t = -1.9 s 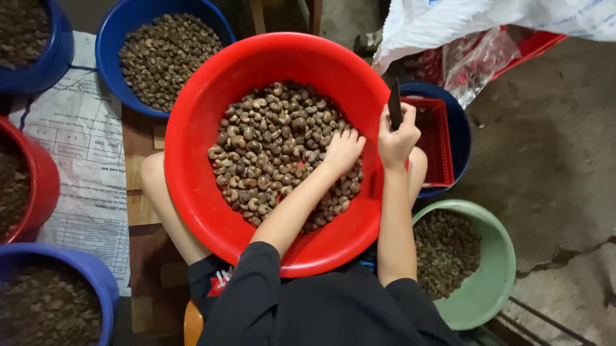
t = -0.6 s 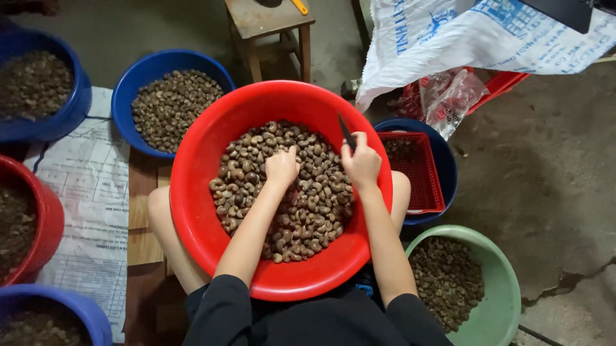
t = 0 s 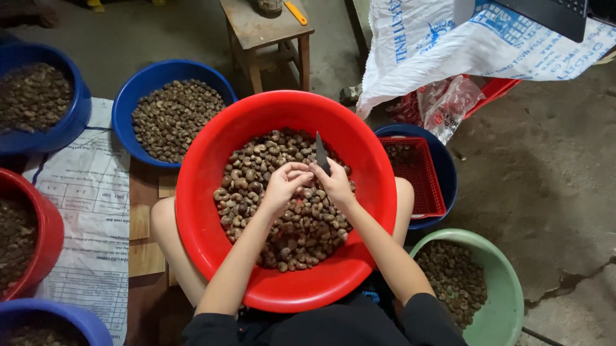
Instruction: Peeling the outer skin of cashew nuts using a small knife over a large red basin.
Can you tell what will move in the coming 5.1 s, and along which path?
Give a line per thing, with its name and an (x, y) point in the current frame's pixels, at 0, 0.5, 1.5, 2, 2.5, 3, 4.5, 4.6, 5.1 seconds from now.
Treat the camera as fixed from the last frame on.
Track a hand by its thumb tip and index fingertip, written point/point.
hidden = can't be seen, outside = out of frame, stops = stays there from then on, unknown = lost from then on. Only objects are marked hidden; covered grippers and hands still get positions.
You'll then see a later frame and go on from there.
small black knife: (322, 156) (326, 153) (322, 171) (316, 164) (317, 160) (324, 158) (307, 163) (300, 171) (313, 165)
brown cashew nut: (310, 173) (315, 172) (292, 159) (294, 163) (301, 166) (310, 170) (278, 161) (279, 162) (302, 179)
left hand: (309, 176)/(306, 169) (314, 174)/(321, 171) (288, 165)/(297, 163) (291, 170)/(298, 164) (303, 178)/(298, 166) (308, 181)/(306, 170) (283, 167)/(282, 160) (283, 167)/(281, 160) (303, 187)/(306, 176)
right hand: (312, 164)/(313, 168) (318, 162)/(315, 166) (322, 169)/(323, 167) (323, 166)/(326, 166) (320, 166)/(326, 169) (312, 169)/(310, 168) (309, 172)/(319, 176) (305, 178)/(315, 183) (312, 175)/(316, 191)

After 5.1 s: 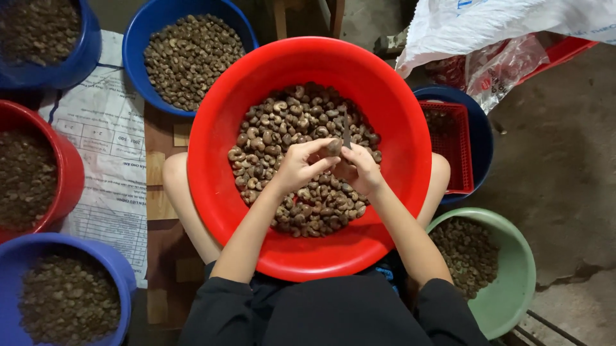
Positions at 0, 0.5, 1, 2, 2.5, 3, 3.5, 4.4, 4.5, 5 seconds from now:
small black knife: (346, 132) (339, 144) (345, 133) (339, 143) (346, 131) (333, 144) (359, 120) (391, 110) (328, 123) (326, 115)
brown cashew nut: (333, 147) (324, 132) (322, 130) (322, 134) (329, 151) (317, 132) (335, 140) hidden hidden hidden
brown cashew nut: hidden hidden hidden hidden hidden hidden hidden (276, 132) (298, 133) (312, 130)
left hand: (334, 157)/(338, 144) (324, 143)/(324, 132) (320, 142)/(322, 133) (320, 145)/(318, 129) (331, 162)/(326, 147) (314, 138)/(318, 153) (330, 150)/(330, 144) (279, 143)/(272, 138) (304, 144)/(302, 133) (313, 140)/(311, 126)
right hand: (345, 144)/(347, 162) (340, 145)/(346, 146) (345, 140)/(350, 141) (338, 145)/(345, 149) (335, 144)/(339, 153) (334, 150)/(336, 150) (349, 131)/(343, 129) (376, 122)/(376, 119) (319, 141)/(323, 131) (325, 130)/(323, 133)

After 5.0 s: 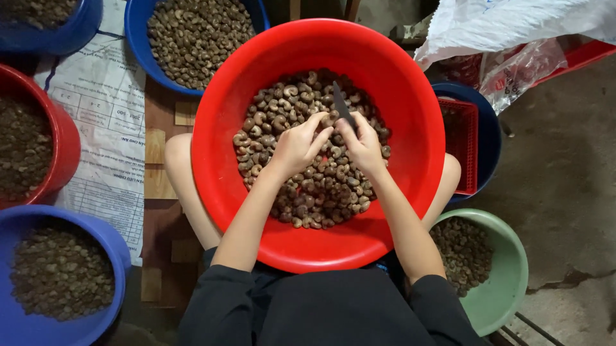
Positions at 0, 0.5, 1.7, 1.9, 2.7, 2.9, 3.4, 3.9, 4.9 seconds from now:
small black knife: (343, 107) (350, 126) (356, 117) (363, 120) (353, 129) (351, 129) (340, 134) (344, 121) (354, 117)
brown cashew nut: (327, 121) (319, 124) (339, 145) (344, 141) (333, 126) (327, 122) (327, 119) (335, 145) (329, 143)
left hand: (328, 132)/(326, 116) (322, 132)/(312, 119) (343, 153)/(337, 137) (340, 142)/(344, 159) (333, 138)/(329, 124) (328, 134)/(330, 123) (323, 127)/(334, 129) (341, 153)/(340, 136) (339, 152)/(329, 141)
right hand: (340, 122)/(338, 124) (349, 131)/(360, 140) (345, 134)/(349, 141) (349, 138)/(349, 133) (356, 135)/(365, 140) (354, 138)/(358, 143) (344, 140)/(349, 147) (345, 138)/(335, 128) (348, 138)/(340, 135)

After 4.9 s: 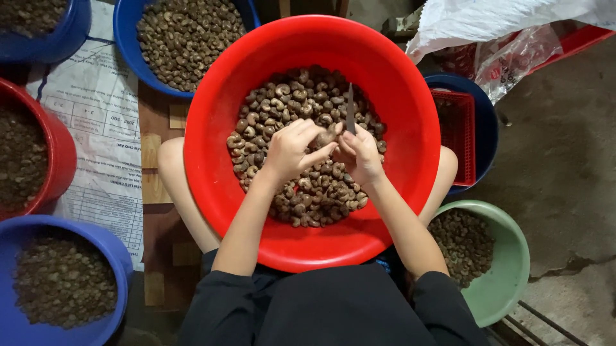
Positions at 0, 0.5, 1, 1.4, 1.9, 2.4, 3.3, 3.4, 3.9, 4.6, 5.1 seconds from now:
small black knife: (350, 111) (338, 112) (336, 126) (345, 116) (338, 116) (349, 112) (346, 117) (341, 121) (346, 121) (383, 109) (475, 100)
brown cashew nut: (325, 138) (324, 134) (318, 123) (317, 121) (316, 126) (337, 140) (324, 118) (327, 124) (328, 124) (363, 131) hidden
left hand: (336, 147)/(325, 135) (331, 142)/(326, 124) (323, 129)/(321, 137) (314, 125)/(320, 142) (316, 132)/(315, 143) (337, 148)/(336, 133) (324, 131)/(316, 128) (329, 134)/(321, 125) (329, 134)/(322, 124) (345, 142)/(342, 136) (375, 158)/(376, 147)
right hand: (345, 132)/(337, 130) (335, 134)/(331, 128) (340, 134)/(343, 138) (346, 127)/(350, 132) (345, 126)/(352, 133) (342, 126)/(344, 139) (348, 126)/(355, 131) (349, 128)/(353, 131) (348, 132)/(356, 136) (356, 128)/(360, 124) (454, 93)/(464, 95)

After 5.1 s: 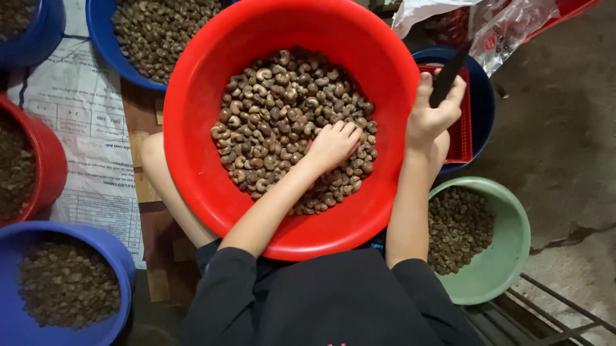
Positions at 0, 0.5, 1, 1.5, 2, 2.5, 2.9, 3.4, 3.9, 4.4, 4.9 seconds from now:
small black knife: (449, 75) (418, 76) (347, 92) (330, 94) (315, 108) (319, 99) (316, 114) (320, 113) (329, 101) stops
brown cashew nut: hidden hidden (327, 108) (315, 118) (287, 103) (299, 104) (289, 99) (296, 105) (311, 122) (286, 103) (305, 117)
left hand: (357, 142)/(357, 131) (364, 131)/(362, 132) (321, 114)/(314, 107) (307, 123)/(316, 121) (288, 114)/(291, 103) (297, 115)/(299, 102) (282, 109)/(294, 102) (295, 118)/(293, 100) (311, 136)/(310, 112) (288, 115)/(287, 98) (301, 125)/(303, 109)
right hand: (426, 69)/(437, 71) (403, 80)/(409, 85) (333, 108)/(339, 116) (319, 113)/(317, 109) (316, 118)/(325, 123) (328, 110)/(339, 115) (316, 119)/(325, 126) (323, 117)/(331, 124) (314, 117)/(320, 127) (330, 119)/(342, 123) (326, 111)/(331, 123)

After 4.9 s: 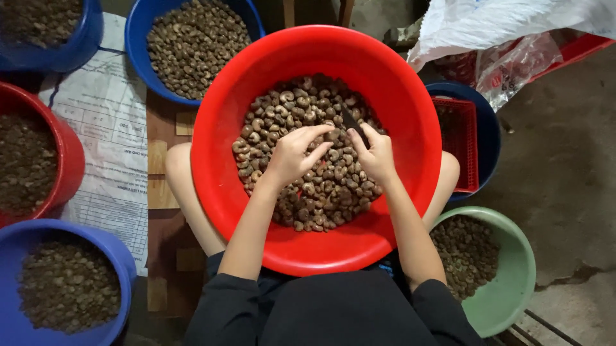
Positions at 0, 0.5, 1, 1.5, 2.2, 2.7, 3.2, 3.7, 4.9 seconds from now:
small black knife: (353, 126) (347, 126) (352, 135) (346, 131) (350, 125) (478, 108) (426, 101) (379, 115) (344, 130)
brown cashew nut: (332, 136) (333, 132) (327, 129) (329, 131) (347, 140) hidden hidden hidden hidden
brown cashew nut: hidden hidden hidden hidden hidden hidden hidden (315, 131) (326, 123)
left hand: (328, 142)/(331, 128) (337, 139)/(339, 135) (332, 138)/(327, 130) (333, 139)/(324, 126) (342, 147)/(339, 132) (320, 149)/(300, 126) (357, 169)/(348, 165) (325, 139)/(316, 129) (327, 133)/(325, 117)
right hand: (350, 132)/(353, 142) (350, 136)/(343, 144) (350, 137)/(352, 144) (351, 136)/(355, 141) (333, 144)/(342, 143) (451, 104)/(481, 105) (413, 108)/(421, 113) (369, 121)/(378, 124) (346, 139)/(347, 137)

